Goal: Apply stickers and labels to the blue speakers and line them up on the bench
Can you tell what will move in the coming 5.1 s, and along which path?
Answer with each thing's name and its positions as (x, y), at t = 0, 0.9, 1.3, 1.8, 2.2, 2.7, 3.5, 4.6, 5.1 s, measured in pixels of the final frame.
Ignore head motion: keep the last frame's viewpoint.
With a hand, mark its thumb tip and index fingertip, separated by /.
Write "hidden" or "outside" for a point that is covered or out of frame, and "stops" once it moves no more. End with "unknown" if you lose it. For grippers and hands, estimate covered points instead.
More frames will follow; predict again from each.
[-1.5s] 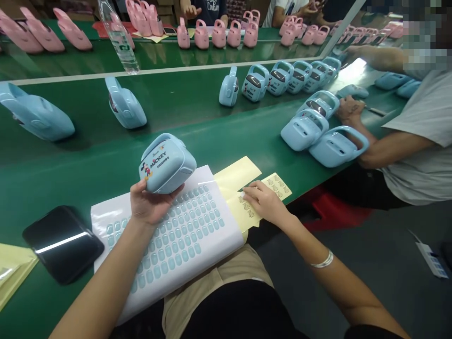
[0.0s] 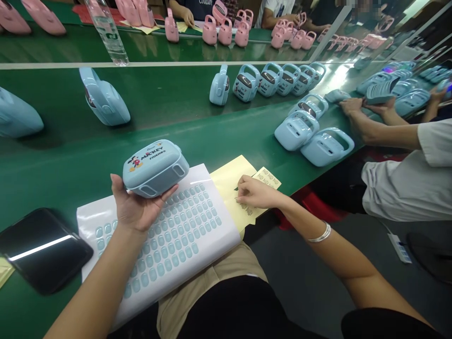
blue Mickey speaker: (155, 169) (160, 173) (161, 174) (162, 171) (162, 171) (165, 191) (125, 103) stops
blue Mickey speaker: (220, 87) (220, 87) (220, 87) (220, 87) (220, 87) (220, 87) (203, 96) (183, 178) (151, 172)
left hand: (116, 168)/(144, 157) (135, 169)/(153, 165) (139, 172)/(154, 166) (137, 169)/(154, 162) (143, 172)/(155, 161) (131, 220)/(153, 171) (155, 171)/(154, 166) (190, 209)/(162, 172) (158, 205)/(107, 165)
right hand: (238, 199)/(242, 200) (168, 179)/(173, 178) (167, 172)/(169, 174) (243, 193)/(247, 194) (242, 200)/(241, 199) (169, 154)/(165, 145) (166, 66)/(175, 77) (128, 194)/(134, 173) unknown

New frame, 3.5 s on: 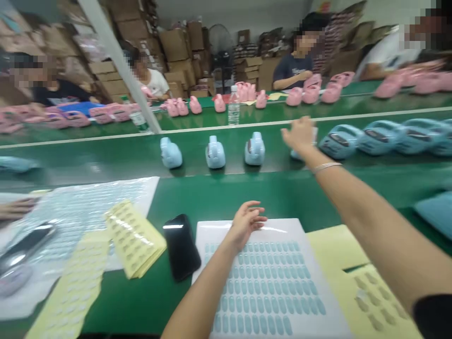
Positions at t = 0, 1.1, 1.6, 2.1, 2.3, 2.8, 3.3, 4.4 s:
blue Mickey speaker: (301, 149) (285, 240) (262, 228) (268, 232) (264, 224) (258, 233) (267, 235) (291, 258)
left hand: (260, 211)/(256, 205) (278, 260)/(270, 215) (283, 252)/(242, 201) (254, 208)/(253, 199) (249, 218)/(251, 203) (229, 225)/(240, 202) (242, 231)/(250, 209) (296, 285)/(297, 243)
right hand: (281, 131)/(284, 137) (282, 239)/(268, 216) unknown

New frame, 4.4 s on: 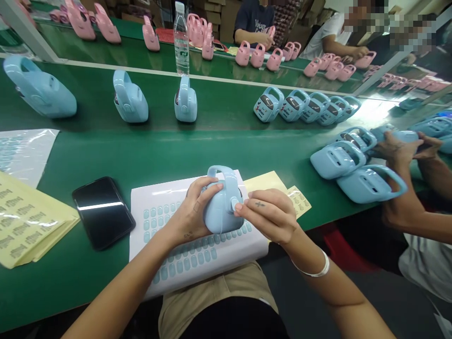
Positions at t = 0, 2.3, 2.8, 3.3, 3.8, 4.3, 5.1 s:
blue Mickey speaker: (223, 202) hidden hidden (197, 194) (208, 180) (209, 177) (191, 175)
right hand: (240, 207)/(237, 213) (246, 208)/(248, 216) (241, 211)/(244, 214) (230, 236)/(223, 193) (271, 214)/(271, 215) (272, 217)/(276, 219) (208, 185)/(212, 188)

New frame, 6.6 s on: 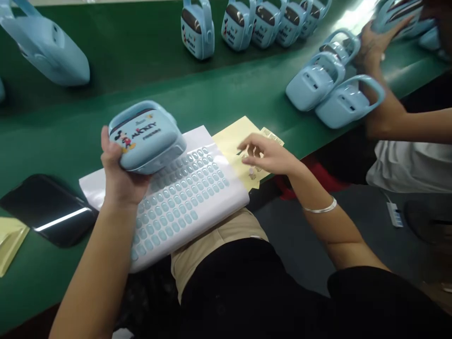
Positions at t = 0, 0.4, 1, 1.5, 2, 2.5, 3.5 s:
blue Mickey speaker: (146, 138) (155, 150) outside (80, 6) stops
blue Mickey speaker: (197, 30) (197, 30) (197, 30) (178, 26) (137, 160) (99, 136) (155, 157)
left hand: (122, 137)/(121, 121) (142, 164)/(117, 121) (150, 144)/(132, 134) (152, 146)/(142, 137) (64, 189)/(140, 137) (46, 147)/(112, 122) (157, 172)/(141, 134)
right hand: (238, 160)/(237, 151) (148, 101)/(155, 120) outside/(118, 4) (181, 19)/outside (126, 93)/(113, 96) (188, 230)/(185, 221) (162, 165)/(159, 173)

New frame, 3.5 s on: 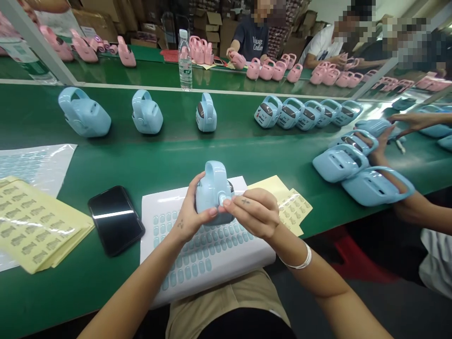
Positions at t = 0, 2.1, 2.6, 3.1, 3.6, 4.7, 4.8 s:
blue Mickey speaker: (215, 195) (205, 200) (206, 211) (202, 207) (201, 182) (208, 182) (207, 182)
left hand: (217, 208)/(206, 174) (174, 192)/(195, 188) (182, 191)/(202, 193) (176, 191)/(192, 188) unknown
right hand: (227, 205)/(222, 211) (294, 195)/(276, 162) (232, 213)/(243, 220) (241, 210)/(242, 208) (217, 209)/(237, 166) (275, 222)/(271, 219) (273, 223)/(272, 224)

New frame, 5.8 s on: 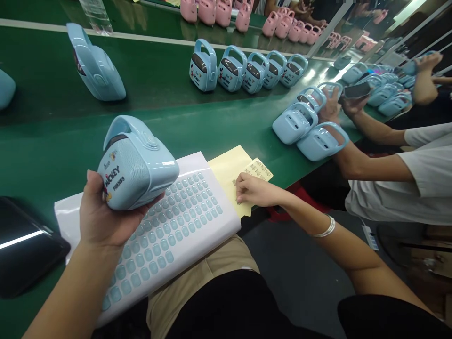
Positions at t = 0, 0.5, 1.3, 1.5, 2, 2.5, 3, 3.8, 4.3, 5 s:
blue Mickey speaker: (137, 167) (137, 163) (146, 170) (148, 174) (148, 175) (149, 174) (160, 177) (117, 62) (121, 71) (121, 71)
blue Mickey speaker: (203, 68) (203, 68) (203, 68) (203, 68) (203, 68) (203, 68) (203, 68) (203, 68) (186, 91) (90, 177)
left hand: (94, 164)/(133, 158) (104, 171)/(127, 162) (103, 162)/(130, 159) (108, 166)/(143, 165) (109, 167)/(146, 166) (115, 163)/(141, 162) (138, 183)/(119, 153) (135, 172)/(117, 161) (136, 176)/(131, 161) (23, 183)/(118, 149)
right hand: (238, 199)/(240, 201) (238, 195)/(242, 197) (207, 194)/(214, 193) (159, 188)/(166, 191) (158, 181)/(163, 185) (237, 177)/(240, 177) (207, 161)/(204, 158) (117, 34)/(132, 44) (180, 75)/(168, 71) (167, 272)/(160, 268)

